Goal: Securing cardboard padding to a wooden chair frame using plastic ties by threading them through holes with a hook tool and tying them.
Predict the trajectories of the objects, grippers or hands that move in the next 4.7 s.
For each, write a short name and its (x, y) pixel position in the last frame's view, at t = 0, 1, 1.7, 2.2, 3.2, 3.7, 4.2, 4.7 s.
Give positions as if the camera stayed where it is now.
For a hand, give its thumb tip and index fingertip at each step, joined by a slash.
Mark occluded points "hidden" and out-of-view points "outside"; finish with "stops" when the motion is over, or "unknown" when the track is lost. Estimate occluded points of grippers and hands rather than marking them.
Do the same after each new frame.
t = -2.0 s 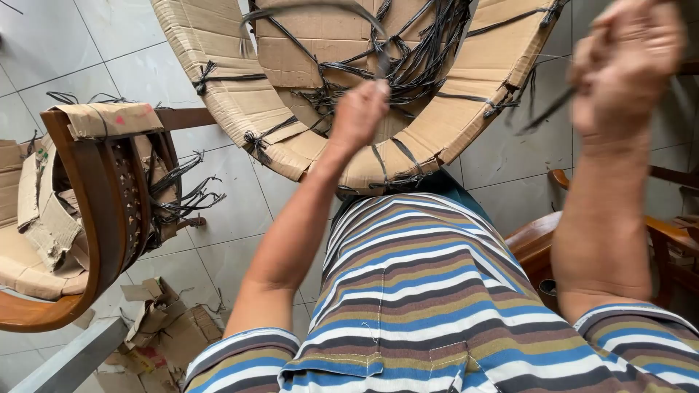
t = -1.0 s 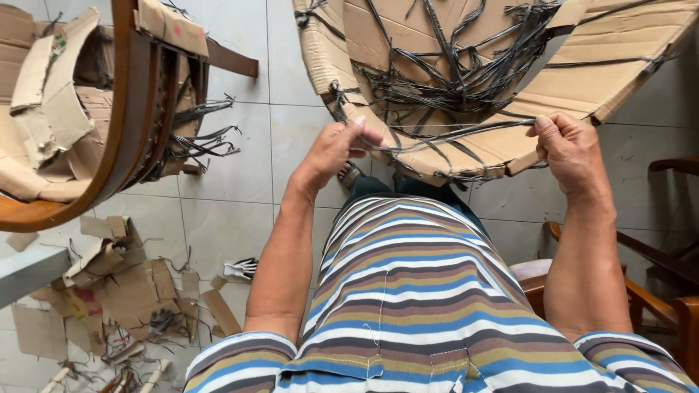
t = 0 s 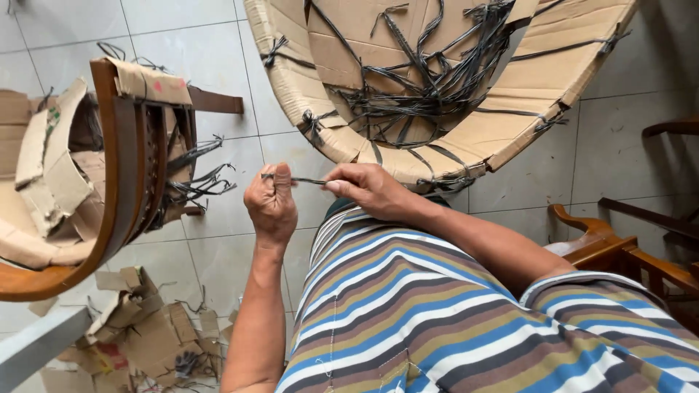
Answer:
black plastic tie: (310, 181) (362, 122) (340, 102) (341, 106) (356, 92) (342, 87) stops
left hand: (280, 165)/(295, 183) (302, 127)/(304, 137) (304, 119)/(301, 122) (309, 112)/(310, 115) (258, 104)/(266, 108) (239, 119)/(235, 127) (242, 107)/(241, 112) (258, 111)/(267, 100)
right hand: (328, 185)/(325, 190) (413, 114)/(415, 114) (338, 97)/(340, 100) (340, 98)/(342, 105) (434, 93)/(434, 106) (426, 76)/(426, 87) (430, 66)/(428, 79) (433, 72)/(429, 84)

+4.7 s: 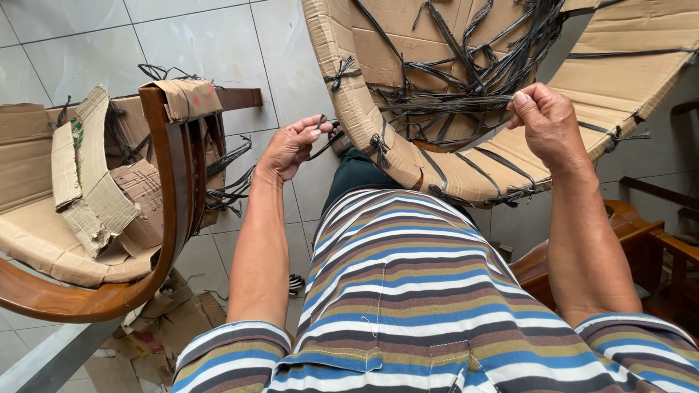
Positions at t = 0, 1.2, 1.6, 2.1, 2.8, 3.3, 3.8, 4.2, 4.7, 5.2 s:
black plastic tie: (415, 105) (369, 96) (356, 101) (366, 99) (376, 107) (384, 101) (384, 100) (384, 103) (358, 108) (354, 118)
left hand: (320, 135)/(324, 118) (369, 96)/(370, 97) (343, 82)/(356, 74) (368, 103)/(370, 103) (385, 110)/(393, 111) (384, 107)/(387, 108) (374, 105)/(375, 108) (367, 101)/(369, 104) (357, 105)/(360, 108) (349, 107)/(344, 99)
right hand: (518, 94)/(513, 107) (361, 113)/(363, 120) (357, 104)/(362, 115) (371, 89)/(377, 96) (372, 99)/(386, 105) (397, 97)/(405, 104) (412, 82)/(414, 95) (425, 82)/(421, 76) (366, 112)/(363, 95) (367, 111)/(372, 119)

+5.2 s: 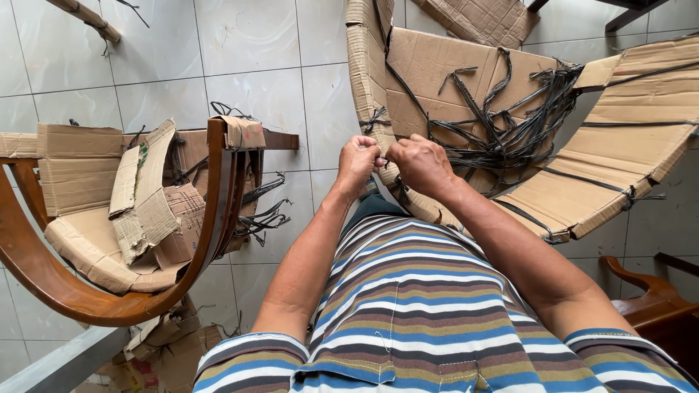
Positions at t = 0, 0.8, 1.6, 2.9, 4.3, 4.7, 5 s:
black plastic tie: (383, 159) (379, 151) (385, 136) (373, 139) (380, 149) (387, 148) (387, 148)
left hand: (379, 150)/(376, 144) (347, 159)/(348, 166) (387, 144)/(384, 144) (371, 148)/(363, 133) (365, 157)/(360, 158) (374, 147)/(352, 135) (384, 148)/(350, 134)
right hand: (395, 154)/(399, 161) (414, 146)/(418, 154) (402, 107)/(394, 120) (379, 142)/(377, 143) (392, 144)/(394, 150) (439, 198)/(436, 194) (455, 197)/(450, 194)

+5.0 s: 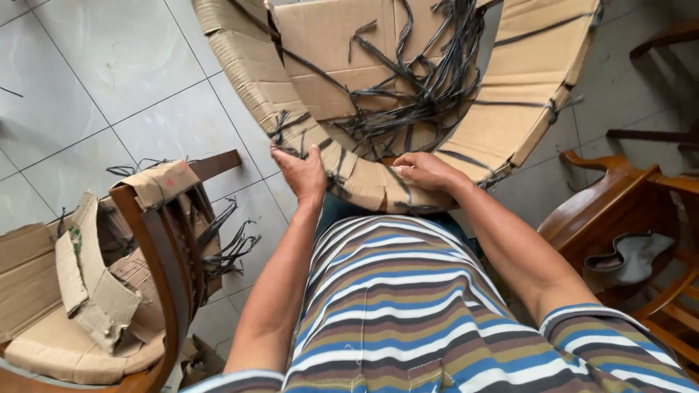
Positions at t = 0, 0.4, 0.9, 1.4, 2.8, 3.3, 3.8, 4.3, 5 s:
black plastic tie: hidden hidden hidden hidden (436, 122) (455, 121) (451, 127) (442, 175) (430, 218)
left hand: (311, 146)/(271, 144) (300, 152)/(264, 150) (299, 155)/(264, 154) (298, 155)/(262, 154) (420, 142)/(420, 147) (400, 140)/(402, 153) (378, 167)/(378, 168) (440, 176)/(442, 172) (418, 221)/(411, 225)
right hand: (397, 170)/(393, 166) (423, 112)/(424, 108) (427, 113)/(425, 107) (426, 116)/(422, 109) (485, 113)/(465, 97) (523, 108)/(513, 89) (534, 104)/(529, 86) (448, 183)/(434, 164) (440, 211)/(438, 213)

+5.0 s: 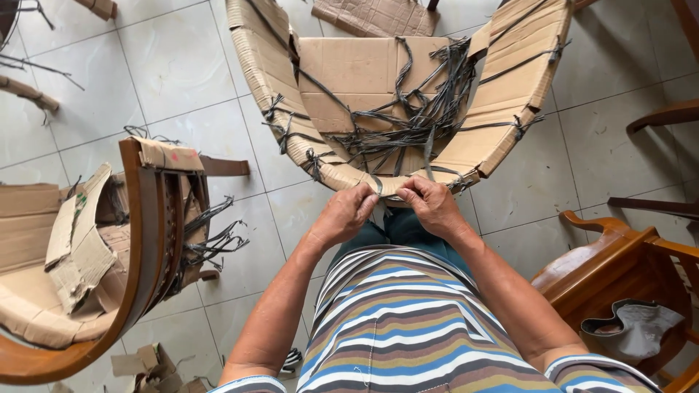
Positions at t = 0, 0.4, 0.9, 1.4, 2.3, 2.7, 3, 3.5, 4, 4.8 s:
black plastic tie: (389, 196) (365, 193) (360, 179) (246, 190) (302, 54) (318, 74) (301, 90) (306, 77) (278, 38) (238, 42)
left hand: (377, 197)/(373, 205) (354, 193)/(354, 205) (353, 192)/(351, 199) (233, 185)/(239, 198) (210, 104)/(218, 118) (235, 99)/(244, 105) (262, 96)/(271, 101) (243, 84)/(252, 83) (211, 31)/(218, 40) (247, 52)/(255, 55)
right hand: (398, 189)/(397, 193) (374, 182)/(374, 186) (367, 163)/(372, 170) (260, 188)/(260, 192) (323, 59)/(322, 63) (336, 83)/(336, 85) (306, 90)/(307, 93) (318, 71)/(319, 84) (321, 58)/(321, 73) (230, 28)/(235, 40)

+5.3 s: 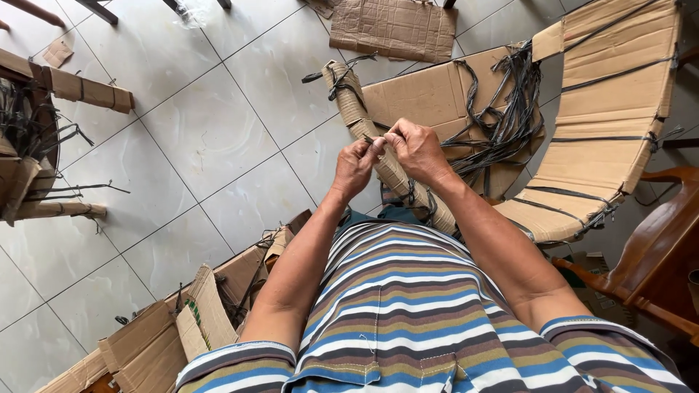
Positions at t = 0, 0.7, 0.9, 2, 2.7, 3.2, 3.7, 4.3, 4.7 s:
black plastic tie: (374, 140) (388, 147) (370, 145) (368, 152) (369, 153) (393, 149) (374, 141) stops
left hand: (384, 138)/(387, 147) (372, 145)/(374, 150) (371, 147)/(371, 154) (347, 154)/(341, 135) (362, 160)/(356, 166) (374, 145)/(381, 150) (381, 148)/(380, 146) (375, 142)/(375, 141) (371, 149)/(360, 127)
right hand: (386, 136)/(389, 142) (422, 140)/(421, 125) (380, 158)/(372, 135) (373, 155)/(370, 158) (380, 145)/(380, 147) (421, 148)/(421, 155) (398, 108)/(389, 110) (381, 141)/(377, 143) (377, 142)/(375, 141)

